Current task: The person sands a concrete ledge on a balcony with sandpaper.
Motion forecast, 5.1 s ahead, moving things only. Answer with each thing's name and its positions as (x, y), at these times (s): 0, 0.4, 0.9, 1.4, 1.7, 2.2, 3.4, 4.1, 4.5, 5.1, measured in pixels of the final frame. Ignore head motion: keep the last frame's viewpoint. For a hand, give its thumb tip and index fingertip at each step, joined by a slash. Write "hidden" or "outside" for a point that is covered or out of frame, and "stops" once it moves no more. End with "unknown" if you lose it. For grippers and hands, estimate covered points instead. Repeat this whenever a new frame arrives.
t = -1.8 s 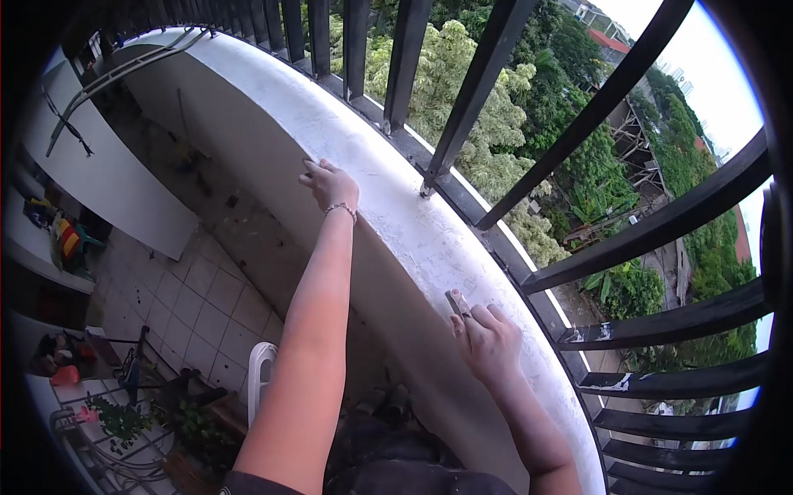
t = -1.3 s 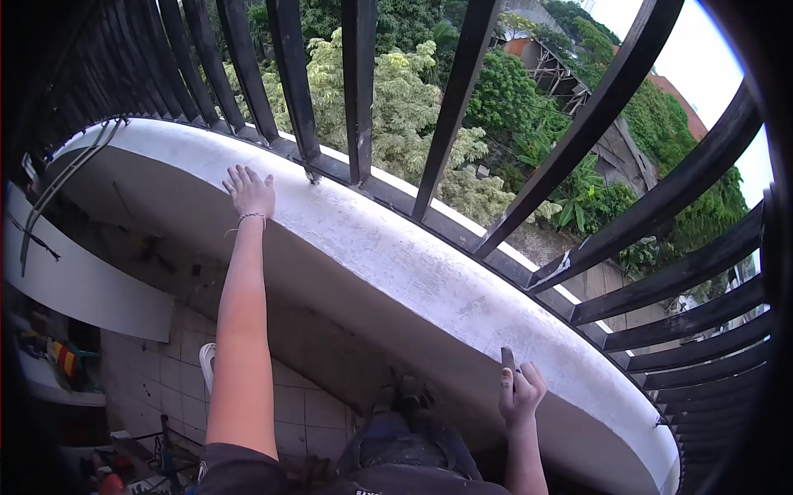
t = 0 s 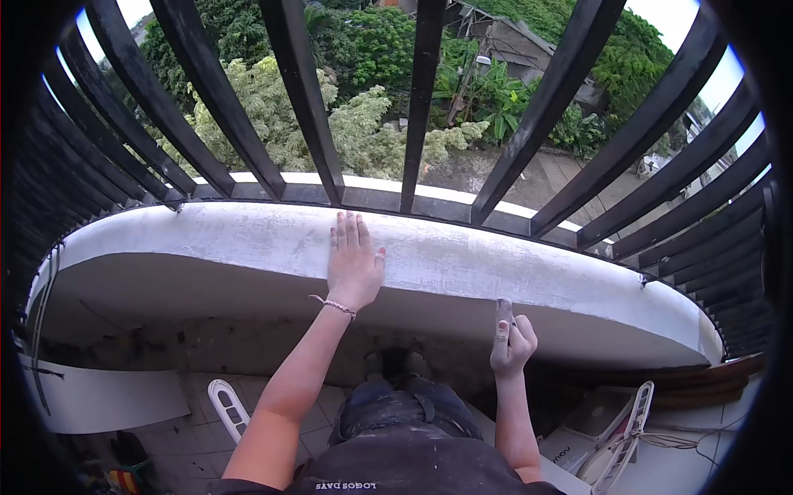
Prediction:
folded gray sandpaper: (504, 312) (548, 329) (584, 354) (595, 383) (594, 391) (603, 403) (577, 319) (574, 287) (586, 287) (580, 274)
left hand: (378, 250)/(355, 217) (486, 273)/(473, 235) (552, 287)/(546, 251) (595, 296)/(594, 264) (610, 326)/(617, 296) (575, 334)/(595, 304) (540, 320)/(566, 283) (555, 299)/(564, 259) stops
right hand: (504, 319)/(503, 303) (546, 335)/(550, 319) (583, 360)/(587, 346) (594, 388)/(582, 401) (593, 395)/(581, 407) (612, 407)/(598, 401) (573, 323)/(574, 318) (571, 292)/(574, 290) (581, 291)/(584, 292) (574, 278)/(577, 279)

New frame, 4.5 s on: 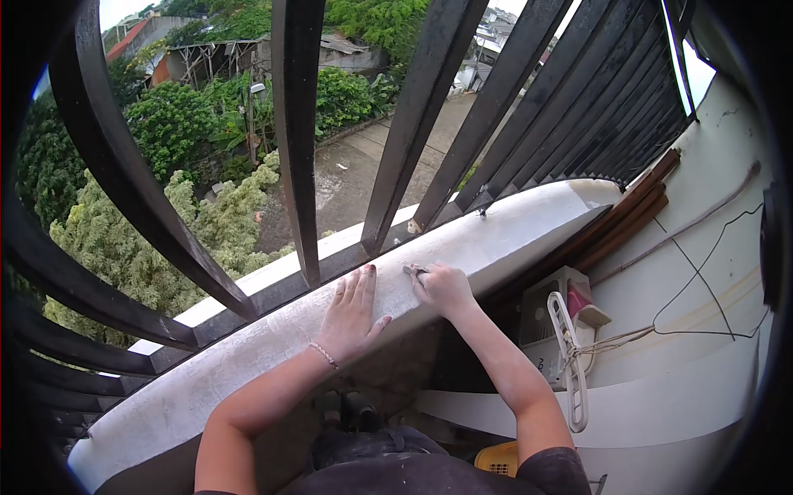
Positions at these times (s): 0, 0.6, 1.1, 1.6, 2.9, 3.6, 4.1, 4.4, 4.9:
folded gray sandpaper: (414, 272) (399, 267) (400, 280) (407, 258) (401, 269) (391, 269) (407, 266) (393, 274) (408, 265)
left hand: (387, 316)/(367, 268) (385, 318)/(369, 268) (385, 319)/(369, 267) (386, 320)/(367, 268) (336, 357)/(354, 317) stops
right hand: (411, 281)/(417, 277) (394, 276)/(400, 272) (403, 288)/(410, 291) (405, 262)/(412, 268) (399, 270)/(412, 280) (388, 272)/(399, 279) (400, 266)/(411, 278) (389, 273)/(401, 283) (402, 268)/(413, 275)

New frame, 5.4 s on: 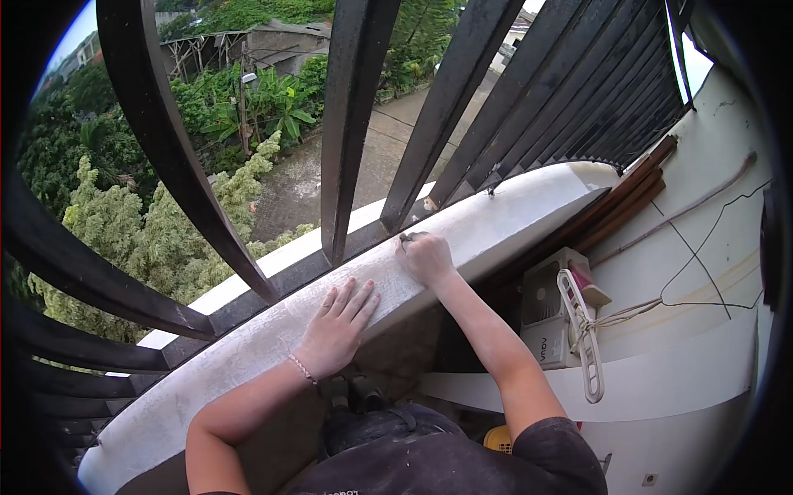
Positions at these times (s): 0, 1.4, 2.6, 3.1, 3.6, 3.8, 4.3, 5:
folded gray sandpaper: (406, 239) (425, 251) (429, 246) (429, 232) (401, 243) (436, 242) (415, 232) (416, 232)
right hand: (399, 244)/(407, 251) (422, 255)/(428, 259) (424, 250)/(435, 261) (422, 237)/(429, 248) (399, 248)/(404, 253) (428, 247)/(437, 253) (409, 235)/(417, 244) (411, 239)/(416, 242)

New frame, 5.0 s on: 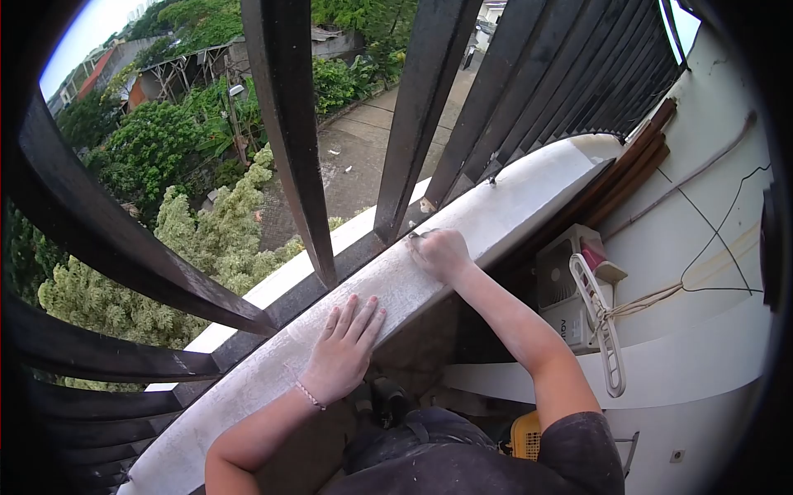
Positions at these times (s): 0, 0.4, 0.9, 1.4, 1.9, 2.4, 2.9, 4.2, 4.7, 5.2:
folded gray sandpaper: (415, 236) (413, 234) (413, 240) (405, 250) (419, 259) (411, 235) (415, 259) (391, 255) (387, 254) (406, 268)
right hand: (411, 244)/(416, 246) (408, 245)/(414, 245) (408, 251)/(411, 245) (406, 263)/(402, 253) (427, 272)/(422, 268) (417, 250)/(408, 240) (421, 272)/(418, 271) (397, 273)/(385, 260) (393, 270)/(390, 267) (412, 283)/(407, 275)

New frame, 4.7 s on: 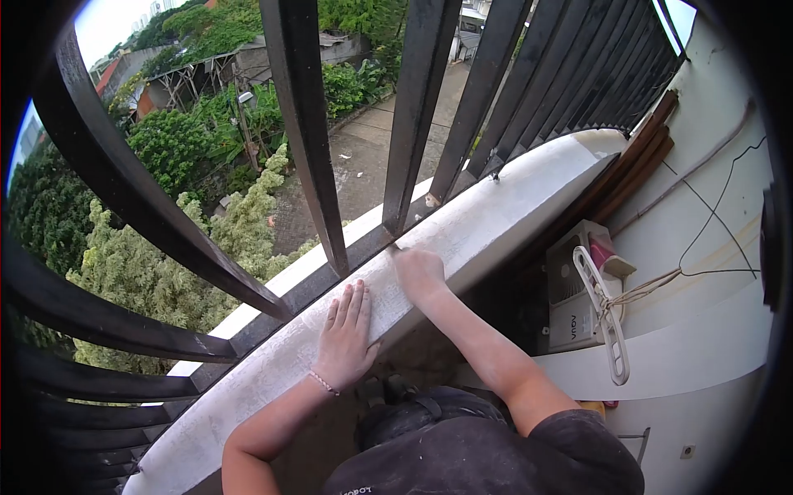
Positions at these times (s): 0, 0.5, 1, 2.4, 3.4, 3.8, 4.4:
folded gray sandpaper: (395, 247) (414, 260) (408, 240) (523, 293) (465, 261) (464, 262) (517, 223)
left hand: (378, 341)/(365, 292) (380, 339)/(366, 290) (386, 335)/(361, 285) (462, 298)/(467, 254) (421, 309)/(418, 259) (419, 310)/(416, 260) unknown
right hand: (401, 263)/(398, 260) (419, 274)/(415, 267) (411, 255)/(405, 247) (525, 298)/(518, 301) (476, 273)/(459, 262) (474, 272)/(455, 263) (520, 232)/(510, 221)

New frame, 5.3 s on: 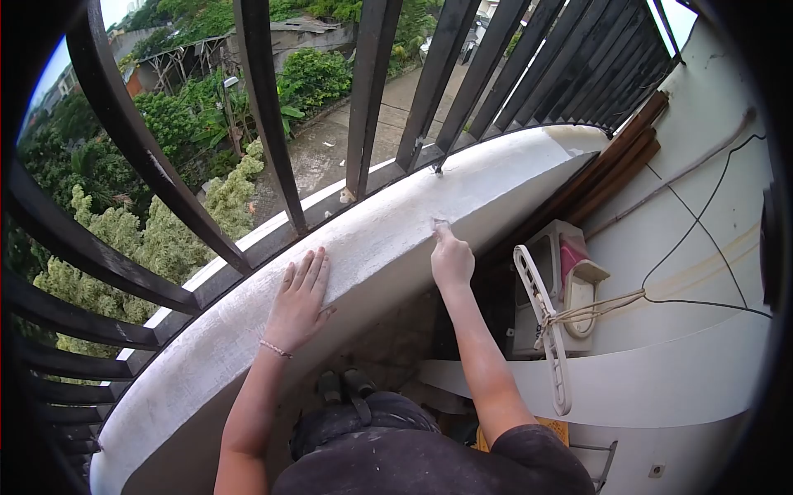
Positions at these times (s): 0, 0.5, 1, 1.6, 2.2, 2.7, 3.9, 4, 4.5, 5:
folded gray sandpaper: (441, 226) (378, 264) (381, 266) (454, 220) (378, 264) (418, 229) (366, 224) (407, 203) (374, 240) (397, 259)
right hand: (439, 235)/(433, 228) (386, 278)/(373, 272) (394, 277)/(382, 271) (453, 224)/(449, 224) (390, 273)/(380, 267) (425, 234)/(418, 230) (385, 228)/(375, 223) (415, 208)/(408, 204) (382, 253)/(378, 241) (410, 248)/(405, 246)

